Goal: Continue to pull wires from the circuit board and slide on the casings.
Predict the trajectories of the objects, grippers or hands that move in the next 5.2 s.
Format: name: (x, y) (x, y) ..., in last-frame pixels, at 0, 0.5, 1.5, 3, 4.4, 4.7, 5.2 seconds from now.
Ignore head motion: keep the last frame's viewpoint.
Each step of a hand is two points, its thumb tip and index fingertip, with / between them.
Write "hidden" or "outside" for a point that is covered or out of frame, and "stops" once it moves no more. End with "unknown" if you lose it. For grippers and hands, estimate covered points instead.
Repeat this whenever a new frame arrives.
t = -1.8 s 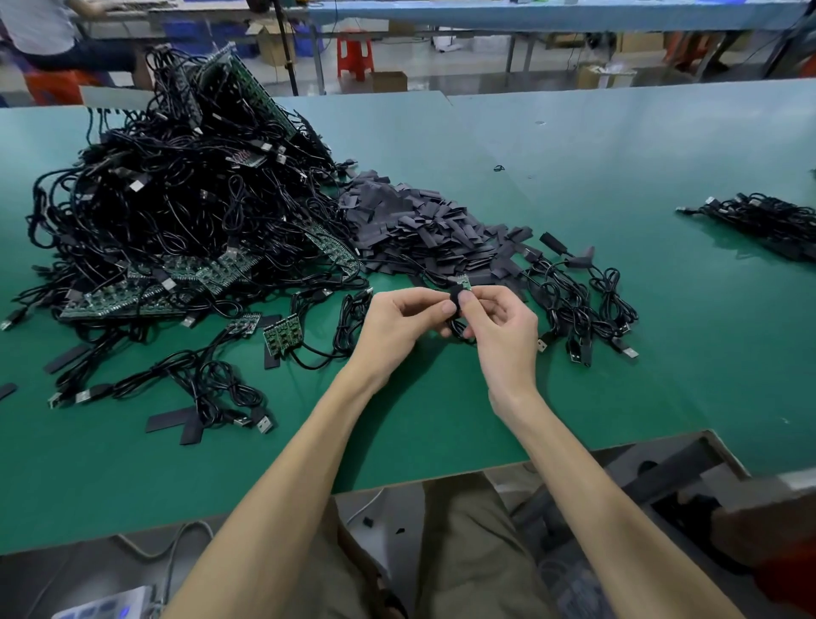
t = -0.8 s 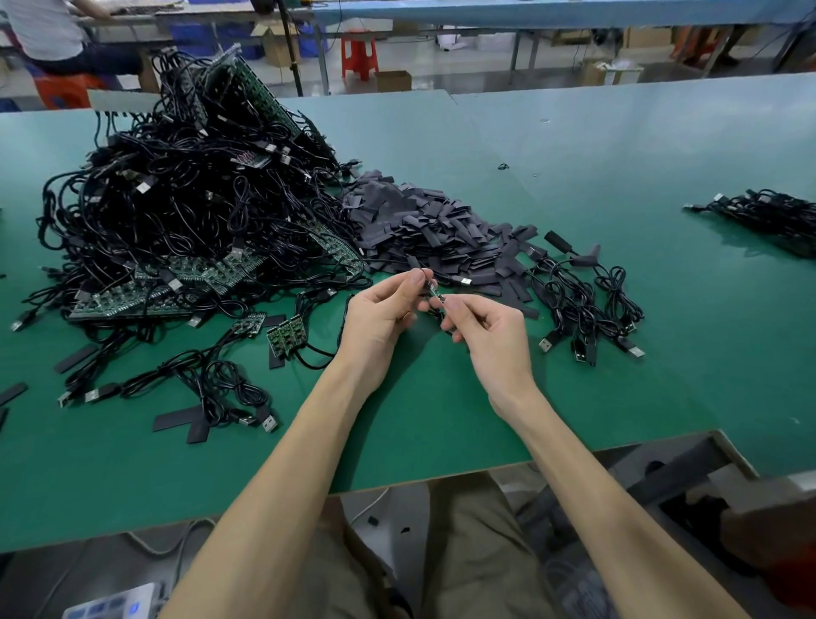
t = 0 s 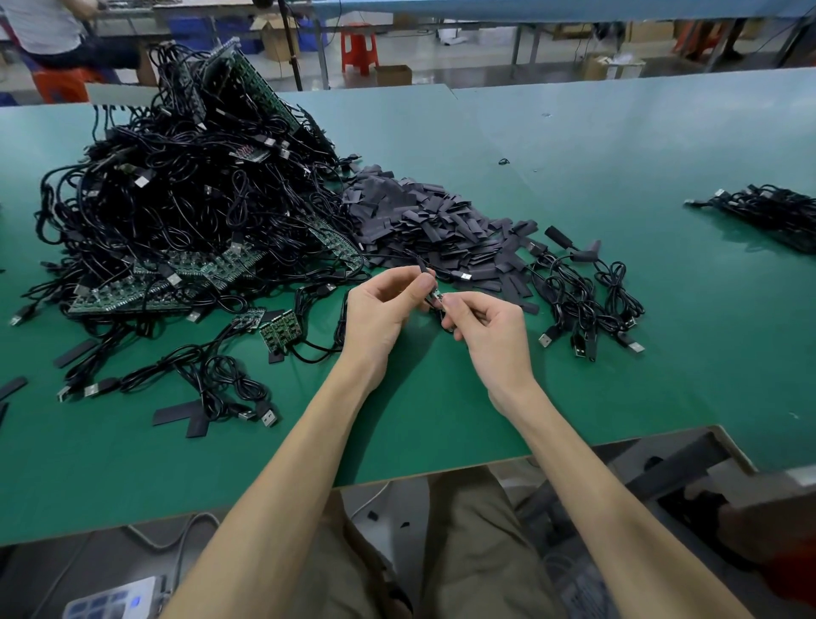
black USB cable with small circuit board: (441, 309) (440, 310) (445, 318) (436, 318) (456, 347) (451, 327) (567, 297)
flat black sleeve casing: (428, 283) (433, 278) (436, 282) (433, 289) (491, 275) (471, 267) hidden
left hand: (429, 279)/(428, 279) (433, 283)/(437, 284) (442, 292)/(447, 284) (425, 278)/(434, 270) (470, 315)/(472, 325) (463, 295)/(466, 299) (567, 264)/(557, 260)
right hand: (447, 295)/(436, 298) (447, 295)/(447, 298) (451, 304)/(468, 298) (435, 313)/(449, 299) (481, 285)/(472, 272) (485, 279)/(468, 261) (447, 318)/(436, 319)

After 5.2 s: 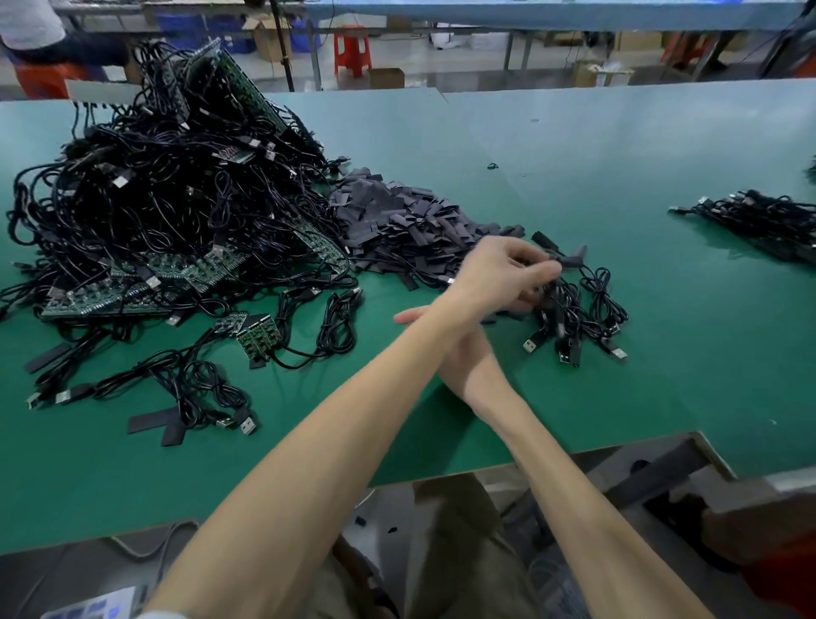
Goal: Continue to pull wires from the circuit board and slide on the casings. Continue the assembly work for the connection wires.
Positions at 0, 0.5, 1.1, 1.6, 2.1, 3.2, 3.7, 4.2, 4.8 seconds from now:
green circuit board panel with black cables: (259, 337) (259, 337) (336, 324) (391, 312) (407, 304) (402, 297) (383, 304) (349, 320) (294, 378)
black USB cable with small circuit board: hidden hidden hidden hidden (411, 334) (416, 329) (448, 310) (471, 312) (454, 300)
left hand: (552, 270)/(542, 267) (446, 297)/(469, 288) (300, 340)/(329, 301) (415, 311)/(414, 288) (409, 310)/(406, 307) (406, 301)/(403, 310) (383, 313)/(385, 288) (447, 317)/(449, 316) (355, 342)/(376, 333)
right hand: (432, 324)/(422, 325) (424, 343)/(410, 320) (411, 333)/(401, 324) (414, 340)/(402, 327) (415, 320)/(422, 324) (422, 314)/(431, 324) (500, 285)/(497, 287) (505, 288)/(505, 283) (516, 289)/(515, 292)

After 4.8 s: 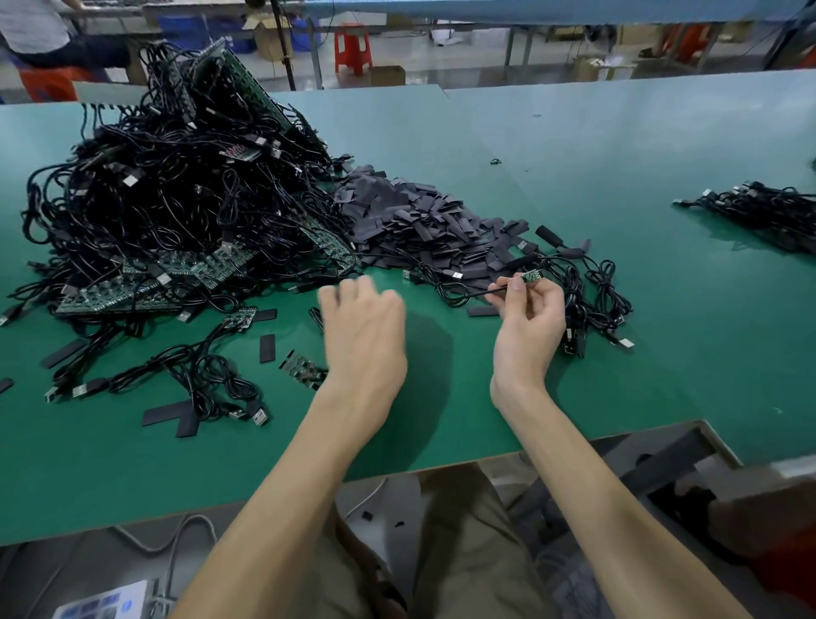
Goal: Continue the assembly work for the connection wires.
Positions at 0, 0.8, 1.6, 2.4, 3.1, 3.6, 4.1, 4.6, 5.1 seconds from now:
black USB cable with small circuit board: (459, 292) (477, 294) (454, 308) (442, 312) (430, 300) (428, 300) (433, 302) (431, 300) (432, 309)
flat black sleeve casing: (482, 311) (485, 323) (442, 299) (420, 285) (408, 277) (405, 277) (412, 284) (414, 282) (417, 289)
left hand: (362, 334)/(382, 326) (481, 321)/(466, 317) (431, 292)/(433, 292) (430, 290)/(433, 286) (415, 278)/(424, 284) (412, 277)/(425, 286) (425, 286)/(427, 294) (420, 282)/(431, 285) (403, 269)/(421, 281)
right hand: (521, 281)/(519, 284) (524, 279)/(522, 281) (456, 286)/(459, 286) (444, 294)/(447, 291) (435, 301)/(442, 299) (437, 298)/(440, 294) (437, 298)/(442, 298) (437, 293)/(439, 303) (434, 302)/(428, 302)

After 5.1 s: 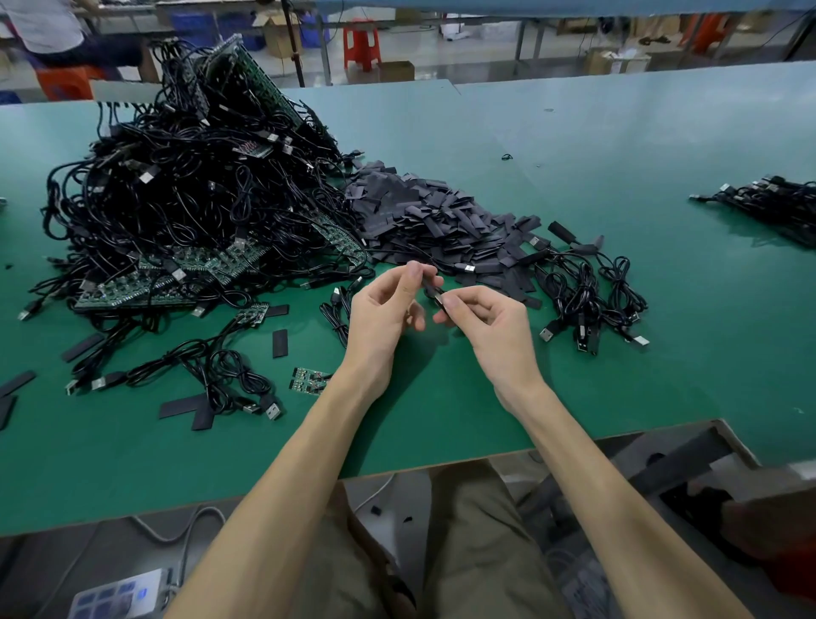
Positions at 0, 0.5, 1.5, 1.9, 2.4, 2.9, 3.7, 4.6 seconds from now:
black USB cable with small circuit board: (444, 306) (450, 310) (455, 310) (457, 313) (457, 314) (457, 318) (446, 340) (446, 343)
left hand: (415, 266)/(432, 278) (427, 275)/(435, 291) (427, 281)/(435, 306) (426, 282)/(429, 279) (428, 283)/(434, 293) (424, 288)/(435, 292) (425, 278)/(440, 282) (427, 282)/(442, 288)
right hand: (446, 299)/(440, 299) (453, 295)/(453, 296) (445, 308)/(449, 308) (444, 311)/(447, 312) (445, 312)/(448, 314) (445, 313)/(450, 313) (446, 304)/(441, 312) (437, 311)/(440, 313)

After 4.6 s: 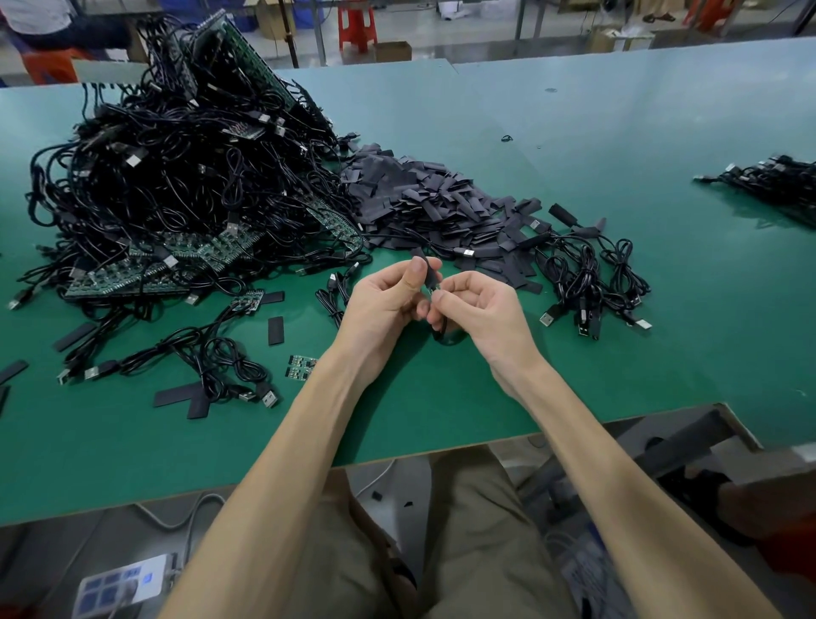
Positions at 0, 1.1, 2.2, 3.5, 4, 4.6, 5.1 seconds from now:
black USB cable with small circuit board: (444, 328) (442, 324) (443, 325) (441, 317) (464, 319) (460, 286) (560, 285)
flat black sleeve casing: (427, 268) (426, 266) (433, 274) (469, 264) (491, 258) (470, 235) hidden
left hand: (424, 266)/(440, 272) (425, 268)/(439, 272) (434, 271)/(446, 276) (413, 259)/(421, 248) (468, 302)/(475, 300) (469, 254)/(473, 261) (573, 263)/(550, 263)
right hand: (434, 296)/(437, 298) (439, 287)/(438, 293) (440, 289)/(437, 298) (459, 272)/(464, 274) (481, 264)/(485, 264) (471, 278)/(459, 279) (471, 297)/(452, 289)

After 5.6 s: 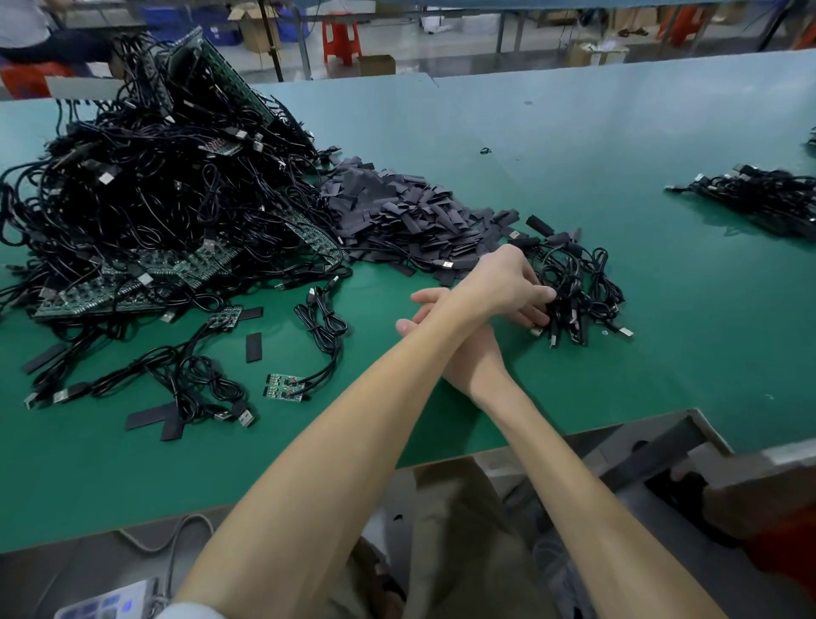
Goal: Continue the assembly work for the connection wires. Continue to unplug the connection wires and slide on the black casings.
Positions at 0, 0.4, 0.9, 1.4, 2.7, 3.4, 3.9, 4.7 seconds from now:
green circuit board panel with black cables: (284, 388) (284, 388) (281, 378) (387, 307) (401, 308) (399, 306) (392, 300) (400, 309)
left hand: (545, 297)/(534, 306) (482, 270)/(504, 262) (308, 383)/(269, 372) (393, 308)/(386, 303) (403, 305)/(403, 310) (401, 304)/(398, 310) (401, 304)/(394, 306) (409, 316)/(393, 319)
right hand: (410, 327)/(415, 307) (422, 333)/(418, 325) (408, 322)/(403, 311) (404, 319)/(401, 315) (408, 320)/(421, 330) (404, 319)/(420, 329) (399, 320)/(406, 317) (406, 334)/(408, 326)

